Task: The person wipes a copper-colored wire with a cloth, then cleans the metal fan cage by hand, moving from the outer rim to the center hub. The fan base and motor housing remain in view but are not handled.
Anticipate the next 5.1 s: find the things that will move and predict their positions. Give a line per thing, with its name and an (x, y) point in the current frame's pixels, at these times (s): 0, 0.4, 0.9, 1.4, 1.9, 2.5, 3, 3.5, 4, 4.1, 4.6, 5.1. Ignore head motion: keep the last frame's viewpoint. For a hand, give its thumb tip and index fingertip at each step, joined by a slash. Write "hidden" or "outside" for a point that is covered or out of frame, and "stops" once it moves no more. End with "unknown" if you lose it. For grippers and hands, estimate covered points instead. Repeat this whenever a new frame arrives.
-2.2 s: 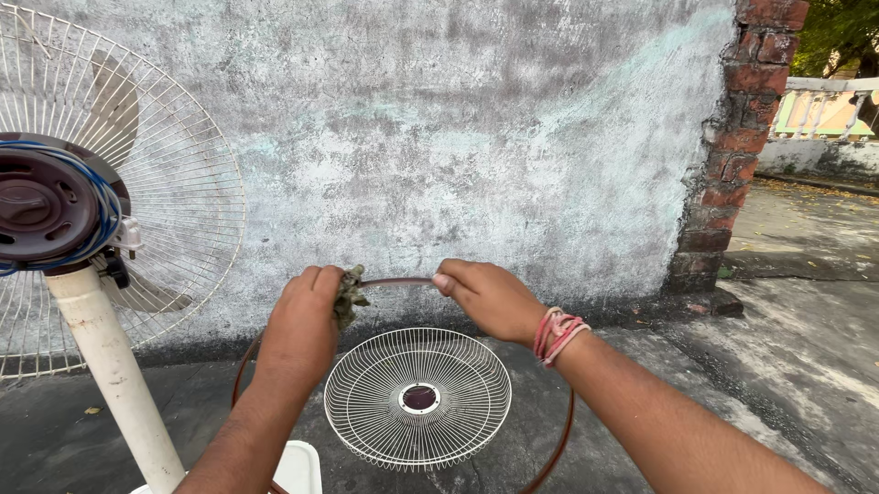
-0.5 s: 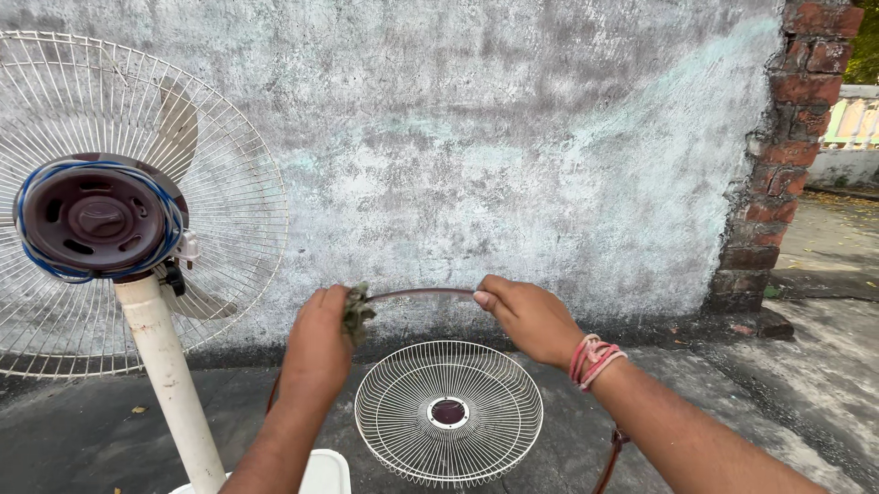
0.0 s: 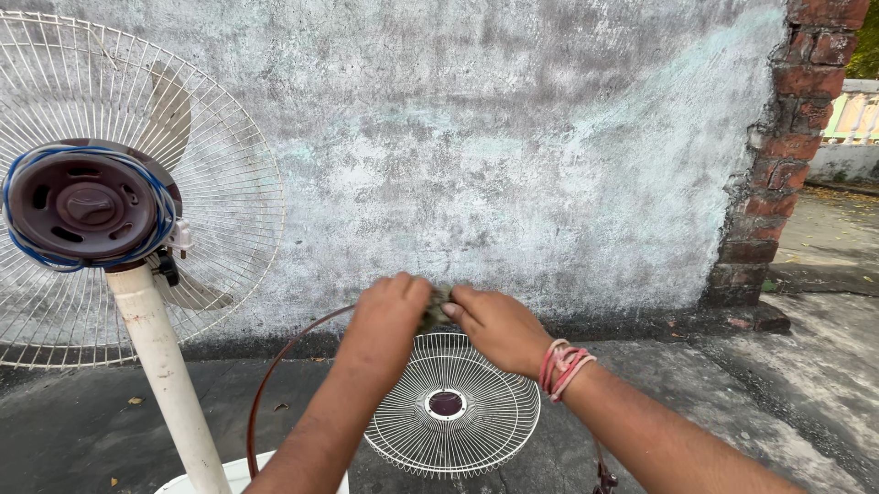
copper-colored wire ring: (323, 320) (427, 296) (325, 330) (419, 305) (323, 327) (417, 301) (339, 337) (419, 301) (324, 327) (327, 332) (426, 303) (331, 327)
olive green cloth: (435, 307) (392, 304) (436, 314) (351, 331) (425, 314) (355, 323) (439, 316) (349, 325) (422, 314) (426, 314) (365, 314) (426, 311)
left hand: (409, 313)/(422, 289) (370, 319)/(380, 288) (409, 326)/(423, 301) (331, 353)/(339, 316) (394, 322)/(411, 293) (336, 338)/(344, 300) (413, 324)/(430, 299) (332, 342)/(341, 304) (394, 324)/(412, 298) (398, 323)/(416, 297) (345, 337)/(355, 302) (403, 322)/(416, 297)
right hand: (447, 306)/(463, 321) (457, 299)/(471, 316) (447, 314)/(468, 326) (477, 307)/(489, 321) (441, 313)/(453, 322) (464, 306)/(473, 316) (449, 314)/(468, 325) (477, 304)/(490, 318) (439, 319)/(451, 325) (441, 315)/(455, 326) (469, 316)/(474, 329) (447, 314)/(452, 318)

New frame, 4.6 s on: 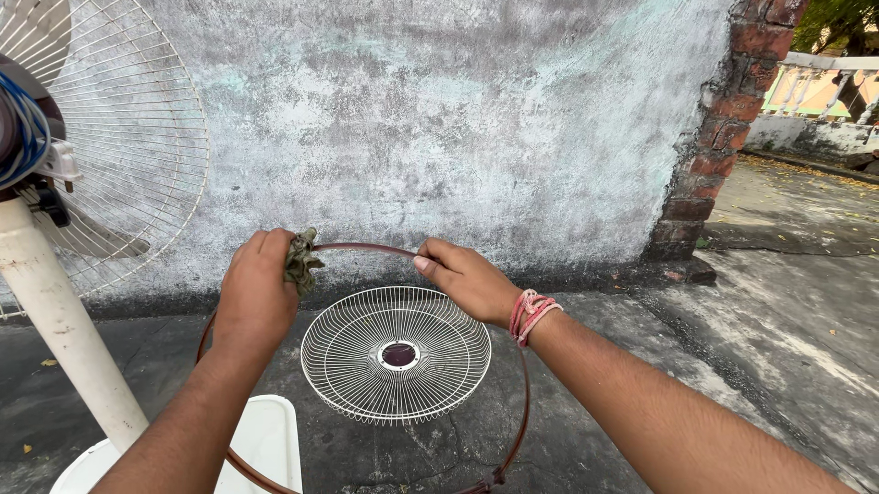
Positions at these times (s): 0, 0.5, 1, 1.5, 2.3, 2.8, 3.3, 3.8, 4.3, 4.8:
copper-colored wire ring: (371, 247) (261, 272) (374, 248) (381, 247) (373, 246) (266, 269) (368, 237) (371, 231) (268, 271) (370, 224)
olive green cloth: (302, 259) (370, 255) (316, 259) (352, 251) (324, 256) (386, 256) (320, 248) (306, 248) (386, 247) (322, 239)
left hand: (281, 285)/(290, 246) (345, 267)/(360, 240) (293, 283)/(302, 241) (327, 265)/(338, 233) (298, 282)/(309, 244) (350, 270)/(368, 241) (309, 262)/(313, 236) (292, 267)/(293, 241) (361, 258)/(370, 229) (314, 260)/(312, 229)
right hand: (417, 261)/(423, 275) (394, 259)/(400, 263) (420, 264)/(428, 277) (399, 256)/(409, 268) (411, 255)/(412, 266) (393, 255)/(400, 270) (407, 243)/(412, 261) (424, 234)/(435, 256) (399, 248)/(410, 256) (400, 236)/(420, 255)

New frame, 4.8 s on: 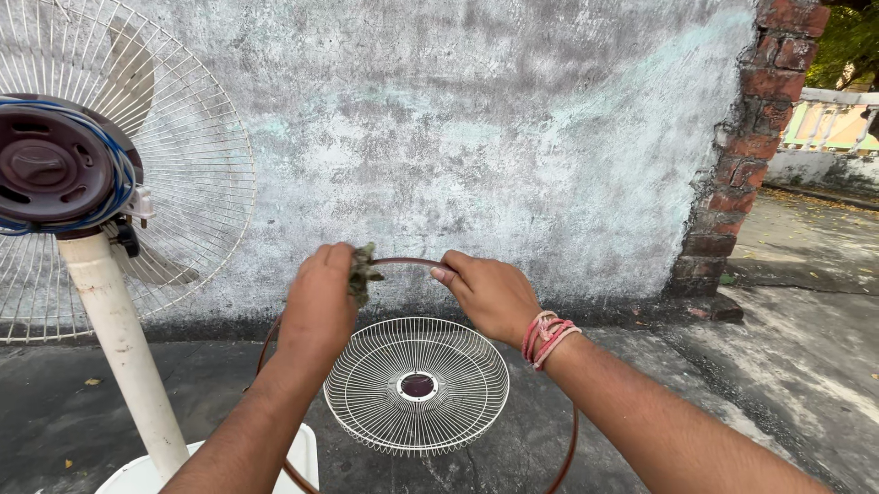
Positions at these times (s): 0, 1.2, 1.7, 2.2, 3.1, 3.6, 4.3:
copper-colored wire ring: (405, 261) (406, 245) (310, 271) (397, 240) (406, 270) (312, 310) (425, 275)
olive green cloth: (361, 273) (367, 251) (422, 258) (295, 279) (358, 283) (419, 281) (392, 282)
left hand: (353, 292)/(353, 264) (355, 269)/(355, 240) (391, 271)/(405, 246) (287, 294)/(284, 264) (334, 301)/(345, 272) (391, 294)/(408, 263) (378, 300)/(384, 269)
right hand: (433, 272)/(451, 289) (434, 252)/(444, 268) (433, 259)/(441, 277) (479, 247)/(480, 267) (444, 271)/(450, 283) (443, 275)/(449, 284) (447, 279)/(450, 290)

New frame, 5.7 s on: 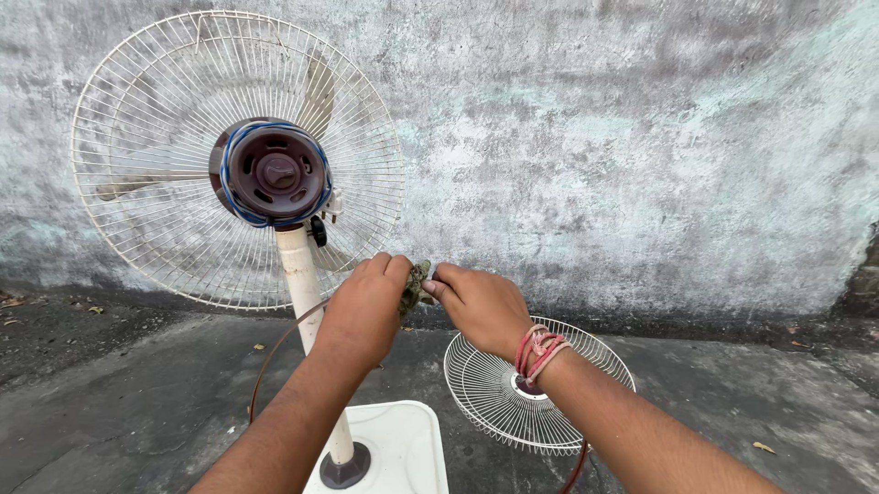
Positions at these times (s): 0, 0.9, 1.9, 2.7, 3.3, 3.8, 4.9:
copper-colored wire ring: (305, 316) (447, 271) (457, 267) (433, 278) (336, 363) (288, 391) outside
olive green cloth: (413, 285) (397, 280) (413, 279) (326, 367) (234, 448) (214, 438) (392, 429)
left hand: (385, 301)/(399, 275) (382, 292)/(389, 269) (389, 290)/(400, 265) (324, 384)/(332, 346) (222, 460)/(246, 441) (202, 462)/(209, 419) (362, 446)/(397, 412)
right hand: (428, 283)/(442, 296) (483, 287)/(494, 301) (484, 277)/(501, 297) (513, 276)/(524, 297) (417, 378)/(408, 346) (372, 423)/(346, 385) (445, 443)/(421, 418)

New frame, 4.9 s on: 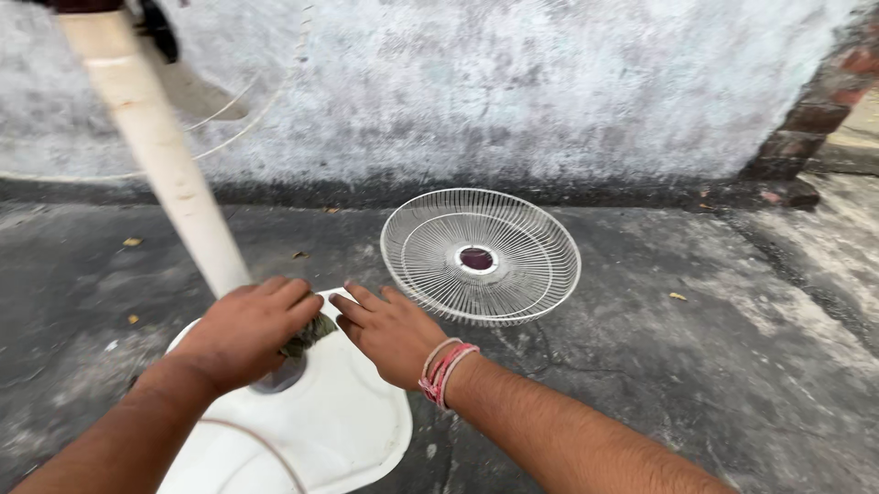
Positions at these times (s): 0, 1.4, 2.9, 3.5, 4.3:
olive green cloth: (309, 332) (391, 271) (675, 183) (625, 183) (609, 172)
white wire front fan grille with maroon hub: (477, 258) (543, 256) (638, 294) (634, 293) (620, 299)
left hand: (270, 357)/(313, 311) (369, 214)/(345, 241) (670, 188)/(671, 152) (611, 193)/(618, 153) (598, 186)/(606, 160)
right hand: (379, 340)/(347, 316) (600, 170)/(597, 172) (662, 185)/(655, 180) (693, 189)/(641, 151) (736, 203)/(679, 143)

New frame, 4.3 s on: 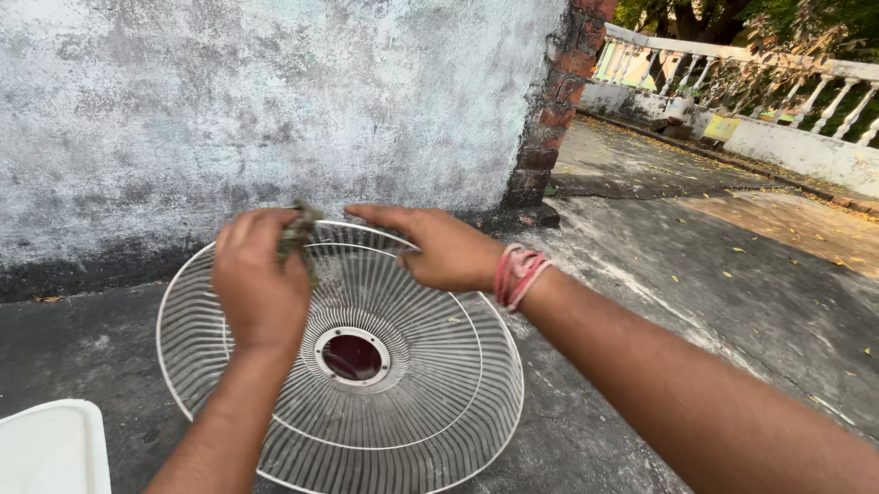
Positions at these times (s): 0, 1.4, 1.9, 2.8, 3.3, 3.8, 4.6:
olive green cloth: (297, 236) (202, 315) (241, 227) (333, 211) (268, 216) (261, 220) (250, 229)
white wire front fan grille with maroon hub: (352, 357) (354, 355) (325, 340) (350, 356) (333, 351) (337, 350) (346, 346)
left hand: (289, 251)/(288, 224) (199, 326)/(169, 304) (233, 243)/(224, 202) (347, 260)/(354, 211) (269, 233)/(269, 194) (260, 244)/(265, 205) (240, 240)/(240, 211)
right hand: (407, 257)/(341, 206) (427, 250)/(357, 207) (449, 283)/(386, 207) (388, 245)/(356, 226) (384, 243)/(317, 207) (401, 244)/(335, 210) (442, 253)/(374, 189)

